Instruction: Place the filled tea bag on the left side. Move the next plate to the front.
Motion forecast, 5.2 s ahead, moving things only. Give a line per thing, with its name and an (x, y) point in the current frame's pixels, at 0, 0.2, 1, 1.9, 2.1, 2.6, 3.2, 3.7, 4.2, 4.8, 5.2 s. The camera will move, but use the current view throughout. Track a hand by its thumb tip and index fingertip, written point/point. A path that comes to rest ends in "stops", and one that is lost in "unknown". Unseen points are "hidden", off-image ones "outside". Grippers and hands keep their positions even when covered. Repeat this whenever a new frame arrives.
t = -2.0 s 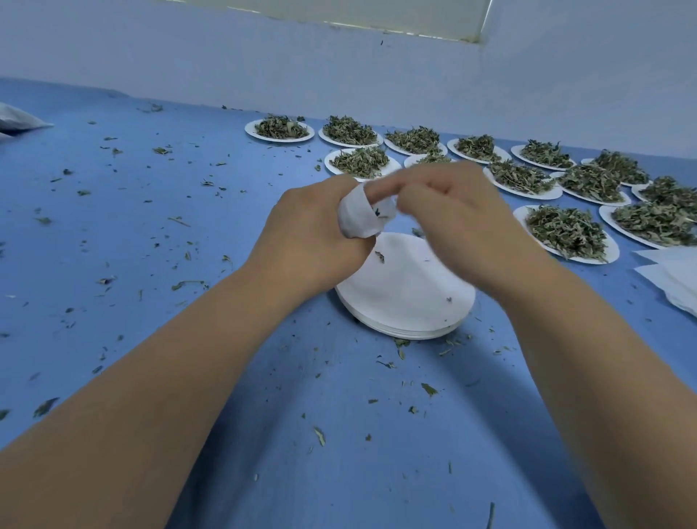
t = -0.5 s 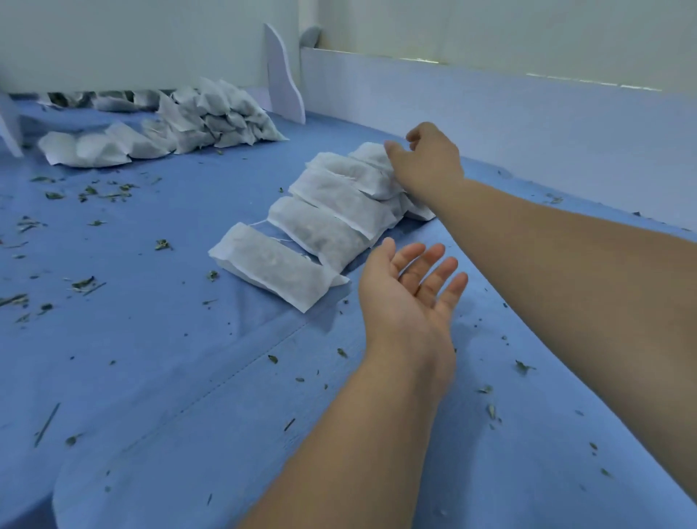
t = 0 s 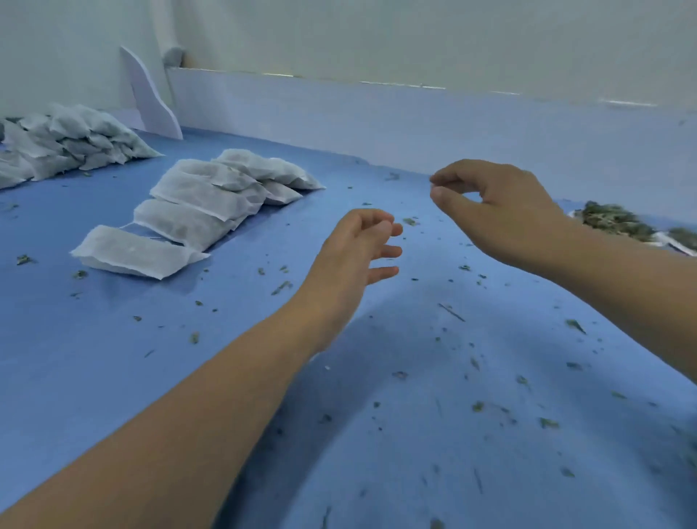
left hand: (384, 221)/(395, 221) (563, 267)/(576, 269) (609, 247)/(591, 235) (672, 256)/(669, 250) outside outside outside outside outside unknown
right hand: (435, 187)/(428, 183) (616, 235)/(599, 226) outside outside outside outside outside outside unknown

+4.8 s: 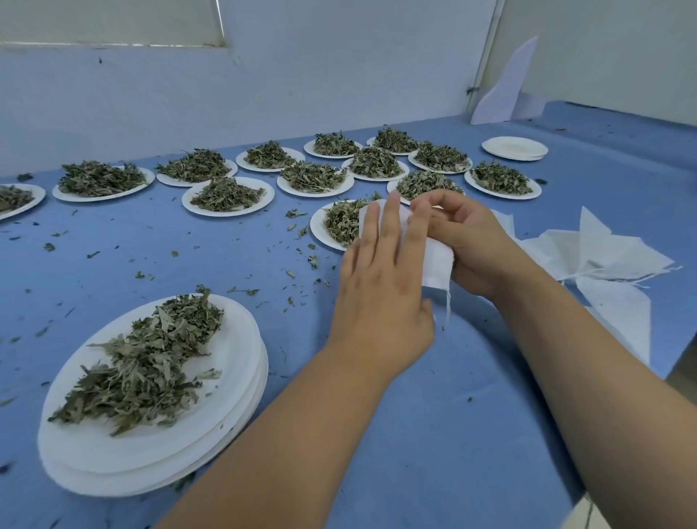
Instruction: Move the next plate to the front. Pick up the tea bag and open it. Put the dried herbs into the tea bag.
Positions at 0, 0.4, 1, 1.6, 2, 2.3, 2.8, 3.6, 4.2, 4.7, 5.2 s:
pile of dried herbs: (144, 365) (144, 365) (144, 365) (144, 365) (144, 365) (144, 365) (144, 365) (149, 372) (127, 349) (145, 371) (158, 376)
white drawstring tea bag: (425, 251) (435, 243) (91, 199) outside outside outside outside outside outside outside (7, 415)
left hand: (420, 297)/(420, 204) (407, 260)/(415, 228) (89, 183)/(122, 174) (31, 344)/(41, 231) outside/(15, 265) (27, 383)/(7, 267) outside (27, 379)/(26, 344) (44, 365)/(26, 344) (80, 365)/(56, 352) (77, 371)/(68, 347)
right hand: (408, 218)/(413, 209) (427, 191)/(410, 218) (247, 184)/(212, 154) (106, 303)/(91, 308) (62, 352)/(37, 348) outside (66, 329)/(1, 339) (152, 384)/(105, 368) (100, 338)/(67, 313) (103, 361)/(74, 337) (106, 342)/(107, 343)

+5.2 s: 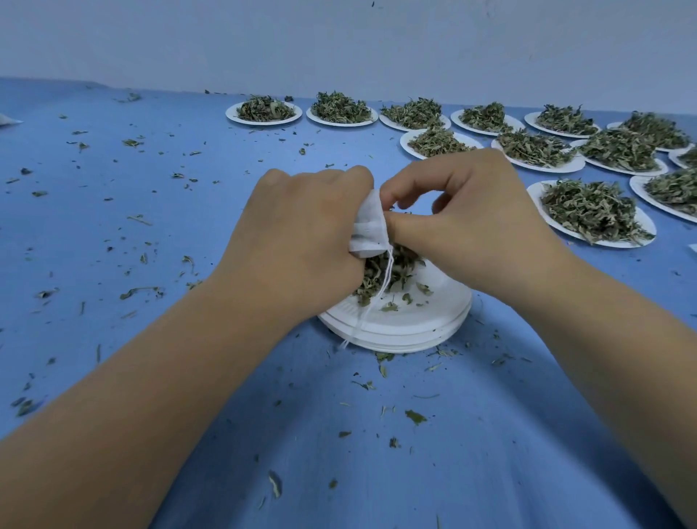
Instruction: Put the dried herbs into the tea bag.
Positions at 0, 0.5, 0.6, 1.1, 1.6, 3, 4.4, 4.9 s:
pile of dried herbs: (388, 267) (386, 268) (390, 268) (388, 271) (387, 268) (370, 264) (387, 272) (404, 219)
white drawstring tea bag: (369, 226) (355, 215) (363, 220) (356, 220) (353, 214) (299, 200) (314, 232) (360, 240)
left hand: (335, 238)/(343, 215) (338, 228)/(338, 212) (342, 235)/(347, 213) (330, 235)/(336, 218) (341, 226)/(344, 204) (282, 204)/(306, 176) (290, 240)/(319, 220) (341, 241)/(345, 224)
right hand: (373, 220)/(377, 220) (374, 234)/(376, 200) (375, 217)/(388, 197) (367, 229)/(357, 214) (365, 203)/(356, 210) (379, 219)/(361, 205) (358, 285)/(342, 279) (358, 232)/(359, 226)

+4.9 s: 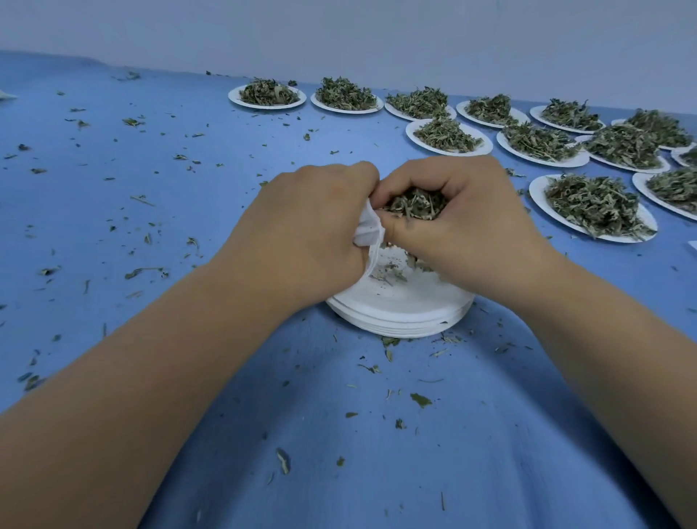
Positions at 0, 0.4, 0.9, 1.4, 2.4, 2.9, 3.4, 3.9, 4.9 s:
pile of dried herbs: (415, 205) (401, 240) (404, 264) (403, 271) (409, 276) (417, 278) (414, 273) (412, 274) (413, 256)
white drawstring tea bag: (368, 226) (364, 222) (370, 232) (371, 232) (379, 233) (384, 232) (360, 204) (360, 214) (345, 213)
left hand: (349, 226)/(354, 209) (348, 227)/(360, 193) (354, 236)/(386, 133) (363, 233)/(391, 135) (364, 233)/(401, 136) (380, 234)/(428, 113) (351, 232)/(363, 192) (325, 233)/(343, 204) (307, 229)/(333, 203)
right hand: (368, 217)/(369, 210) (408, 217)/(379, 183) (383, 229)/(380, 220) (382, 232)/(364, 224) (387, 220)/(406, 215) (378, 217)/(374, 193) (369, 201)/(379, 188) (377, 223)/(385, 196) (393, 290)/(376, 244)

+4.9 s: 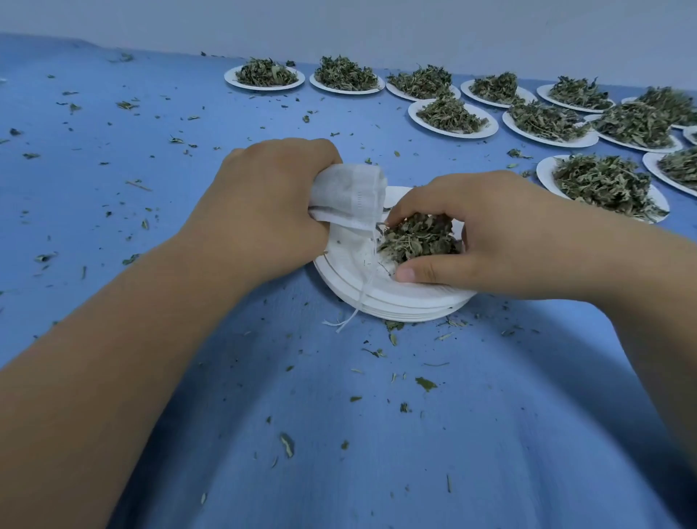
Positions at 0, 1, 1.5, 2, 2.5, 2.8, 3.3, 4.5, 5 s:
white paper plate: (414, 250) (414, 250) (414, 250) (414, 250) (414, 250) (414, 250) (414, 250) (414, 250) (396, 244)
pile of dried herbs: (418, 238) (420, 188) (413, 198) (406, 181) hidden hidden hidden hidden (327, 172)
white drawstring tea bag: (347, 195) (370, 197) (365, 198) (373, 201) (368, 201) (356, 187) (314, 177) (281, 154) (325, 178)
left hand: (308, 212)/(334, 185) (334, 221)/(358, 182) (361, 220)/(364, 181) (373, 225)/(372, 186) (361, 221)/(362, 189) (356, 205)/(358, 173) (333, 178)/(328, 177) (312, 169)/(304, 123) (344, 197)/(333, 166)
right hand: (398, 273)/(379, 226) (390, 210)/(417, 182) (428, 225)/(396, 176) (398, 204)/(412, 183) (395, 211)/(380, 199) (361, 180)/(386, 148) (327, 188)/(286, 165) (298, 152)/(282, 158) (375, 216)/(371, 224)

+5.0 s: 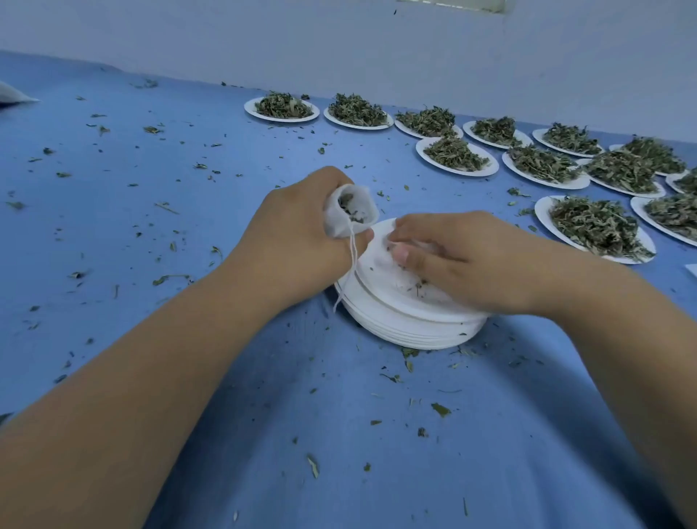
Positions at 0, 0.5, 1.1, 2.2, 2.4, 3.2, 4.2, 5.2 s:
white paper plate: (419, 278) (406, 286) (418, 289) stops
pile of dried herbs: (350, 206) (361, 224) hidden hidden hidden hidden hidden hidden
white drawstring tea bag: (347, 212) (355, 224) (359, 226) (363, 229) (363, 229) (369, 232) (351, 219) hidden
left hand: (364, 230)/(356, 202) (365, 241)/(360, 215) (355, 236)/(355, 224) (350, 239)/(350, 237) (351, 237)/(354, 232) (346, 252)/(348, 243) (349, 226)/(338, 227) (319, 195)/(315, 204)
right hand: (394, 249)/(387, 255) (404, 296)/(391, 262) (389, 279)/(392, 261) (429, 303)/(440, 293) (423, 316)/(420, 289) (459, 341)/(389, 303) (370, 210)/(359, 200) (281, 178)/(274, 142)

